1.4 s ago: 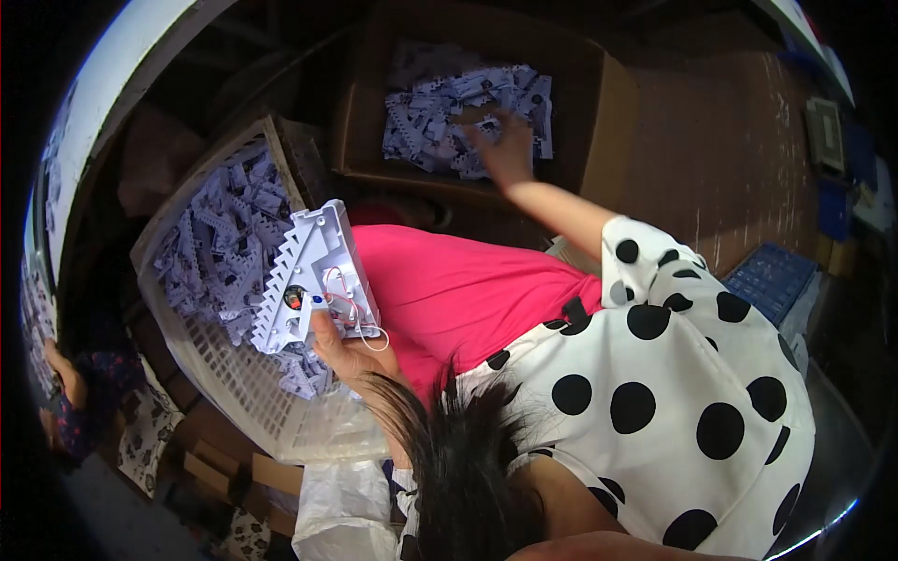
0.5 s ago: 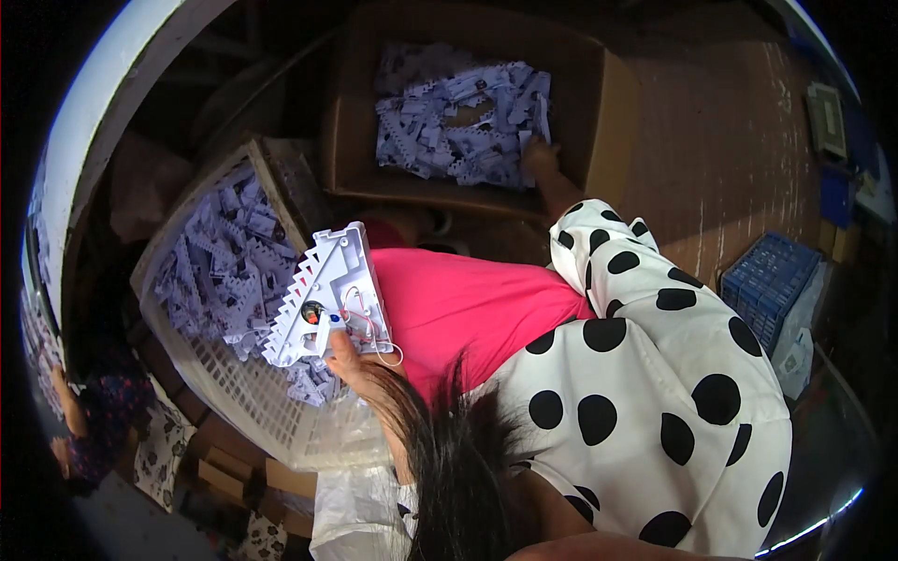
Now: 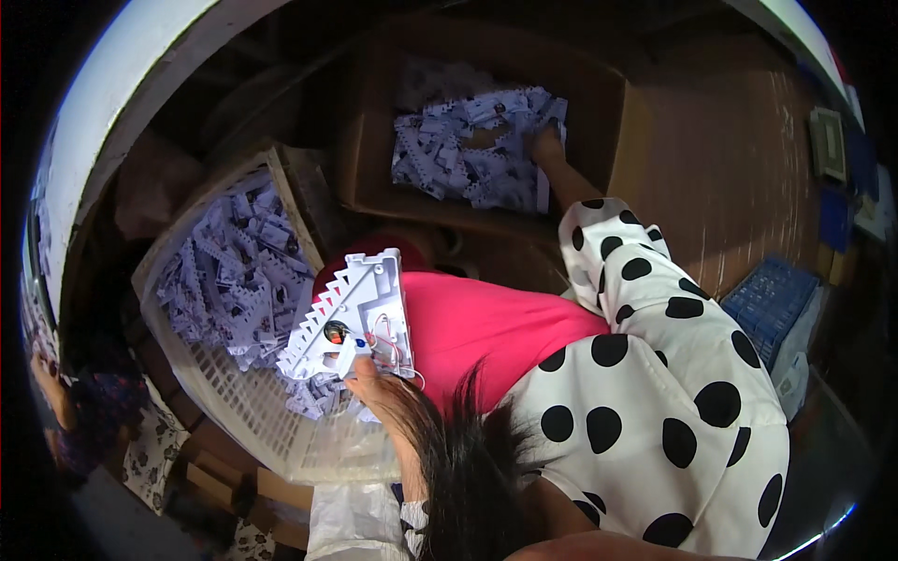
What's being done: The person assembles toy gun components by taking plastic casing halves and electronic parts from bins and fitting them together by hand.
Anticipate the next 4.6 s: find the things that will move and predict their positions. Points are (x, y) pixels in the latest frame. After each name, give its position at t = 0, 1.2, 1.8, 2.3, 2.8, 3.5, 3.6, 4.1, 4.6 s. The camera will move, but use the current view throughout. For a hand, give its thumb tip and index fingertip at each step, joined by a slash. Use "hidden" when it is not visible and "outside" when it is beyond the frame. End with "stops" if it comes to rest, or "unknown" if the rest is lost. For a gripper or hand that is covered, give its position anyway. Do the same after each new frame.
white serrated toy gun casing half with wires: hidden (354, 300) (403, 323) (433, 311) (336, 372) (340, 378) (348, 378) (359, 365) hidden
white serrated toy gun casing half with wires: (546, 123) (567, 116) (451, 211) (398, 338) (326, 373) (338, 376) (345, 377) (357, 363) hidden
right hand: (541, 132)/(561, 121) (552, 137)/(563, 127) (540, 308)/(522, 273) (479, 392)/(462, 381) (388, 324)/(343, 280) (370, 308)/(342, 237) (370, 309)/(345, 232) (368, 319)/(341, 244) (485, 161)/(507, 136)

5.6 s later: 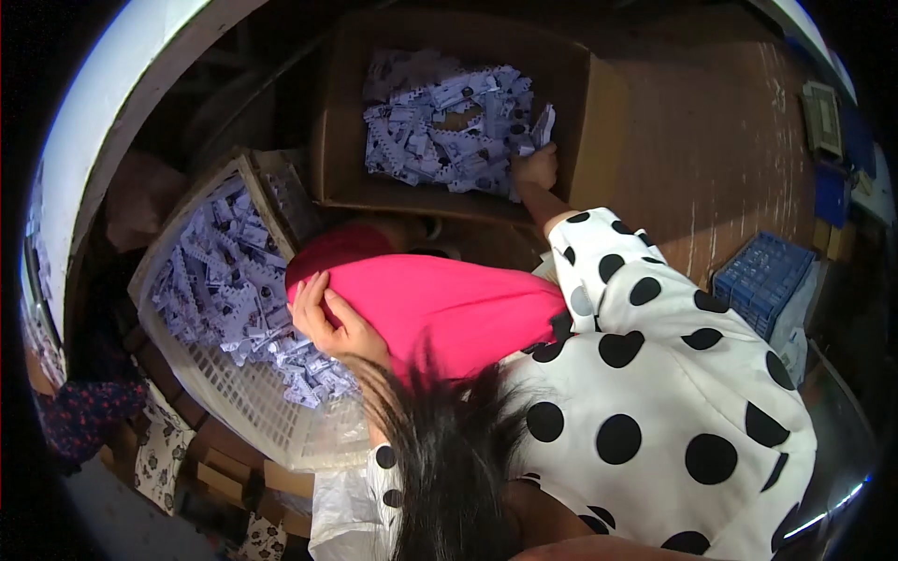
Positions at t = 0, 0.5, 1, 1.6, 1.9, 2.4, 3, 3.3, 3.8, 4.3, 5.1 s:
white serrated casing half with circuit board: (535, 135) (542, 130) (447, 358) (459, 370) (483, 349) (487, 354) (496, 339) (528, 319) (466, 325) (471, 324) (475, 324)
white serrated casing half with battery box: hidden (527, 151) (370, 442) (444, 349) (440, 393) (444, 395) (442, 386) (469, 380) (458, 409) (458, 406) (455, 433)
left hand: (332, 292)/(326, 275) (359, 276)/(348, 260) (299, 327)/(327, 279) (330, 356)/(329, 333) (332, 357)/(332, 332) (345, 354)/(336, 340) (351, 358)/(333, 340) (453, 381)/(434, 364) (411, 392)/(410, 347) (439, 395)/(434, 372) (421, 435)/(401, 408)
right hand: (513, 154)/(546, 148) (539, 179)/(574, 140) (485, 404)/(459, 426) (527, 406)/(484, 428) (406, 363)/(369, 353) (473, 402)/(436, 382) (499, 396)/(468, 391) (524, 383)/(509, 373) (451, 362)/(411, 358) (470, 352)/(396, 369) (484, 356)/(414, 352)

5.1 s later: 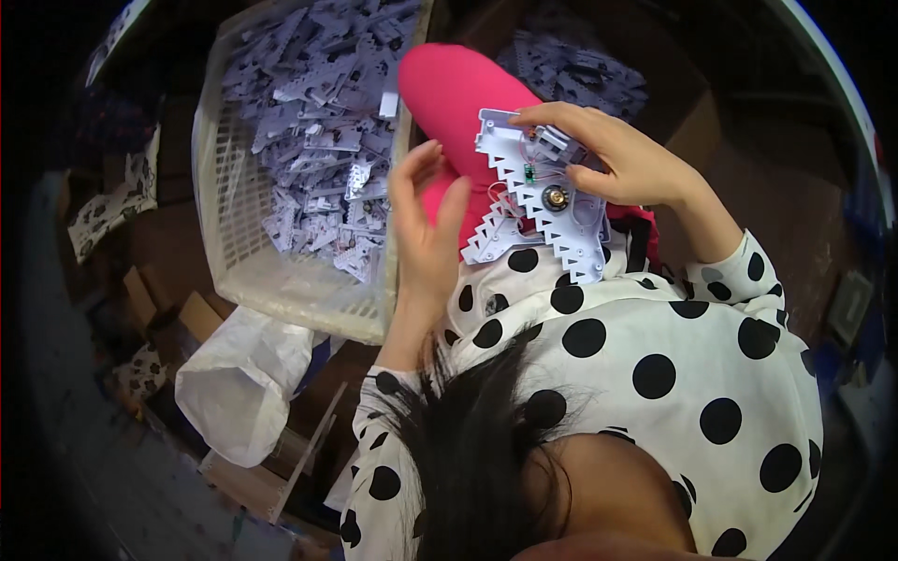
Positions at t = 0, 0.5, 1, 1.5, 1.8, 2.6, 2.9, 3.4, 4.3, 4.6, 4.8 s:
white serrated casing half with circuit board: (547, 189) (568, 193) (384, 174) (367, 259) (389, 258) (348, 242) hidden hidden hidden hidden hidden
white serrated casing half with battery box: (505, 231) (512, 239) (393, 212) (370, 265) (391, 264) hidden hidden hidden hidden hidden hidden
bunch of white toy gun casing halves: hidden hidden hidden hidden hidden hidden hidden (554, 69) (547, 65) (562, 60) (586, 34)
left hand: (474, 199)/(463, 167) (530, 186)/(528, 155) (366, 216)/(364, 204) (355, 268)/(363, 263) (381, 270)/(389, 271) (308, 266)/(299, 270) (454, 120)/(437, 90) (535, 88)/(542, 71) (499, 94)/(512, 76) (498, 88)/(510, 69) (524, 62)/(502, 37)
right hand: (585, 169)/(525, 119) (586, 177)/(521, 134) (458, 149)/(413, 51) (448, 141)/(425, 92) (445, 140)/(424, 92) (522, 62)/(535, 46) (574, 104)/(584, 107) (540, 89)/(567, 98) (542, 64)/(562, 80) (568, 58)/(587, 74) (598, 38)/(611, 46)

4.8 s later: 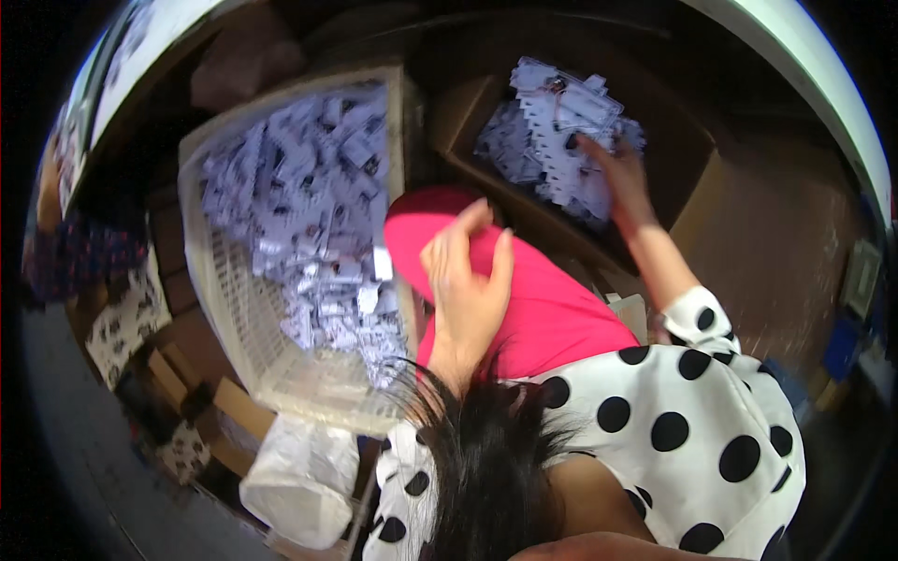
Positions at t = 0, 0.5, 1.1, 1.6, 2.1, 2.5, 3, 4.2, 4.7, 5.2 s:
bunch of white toy gun casing halves: (565, 129) (339, 322) (337, 325) (348, 312) hidden hidden hidden hidden hidden hidden
white serrated casing half with speaker: hidden hidden hidden hidden hidden (572, 178) (569, 156) (396, 302) (395, 297) (414, 257)
white serrated casing half with speaker: hidden hidden hidden hidden (581, 124) (581, 124) (581, 124) (581, 124) (554, 134) (599, 125)
left hand: (507, 238)/(479, 207) (353, 343)/(340, 323) (335, 338)/(337, 336) (347, 322)/(333, 330) (355, 324)/(321, 309) (440, 286)/(400, 259) (438, 273)/(410, 250) (321, 312)/(355, 290) (336, 276)/(341, 262) (419, 309)/(369, 250)
right hand: (581, 141)/(593, 132) (384, 340)/(376, 267) (392, 272)/(375, 231) (386, 273)/(372, 235) (592, 171)/(606, 165) (567, 178)/(563, 183) (572, 176)/(574, 174) (558, 146)/(566, 142) (572, 128)/(562, 132) (586, 118)/(579, 118)

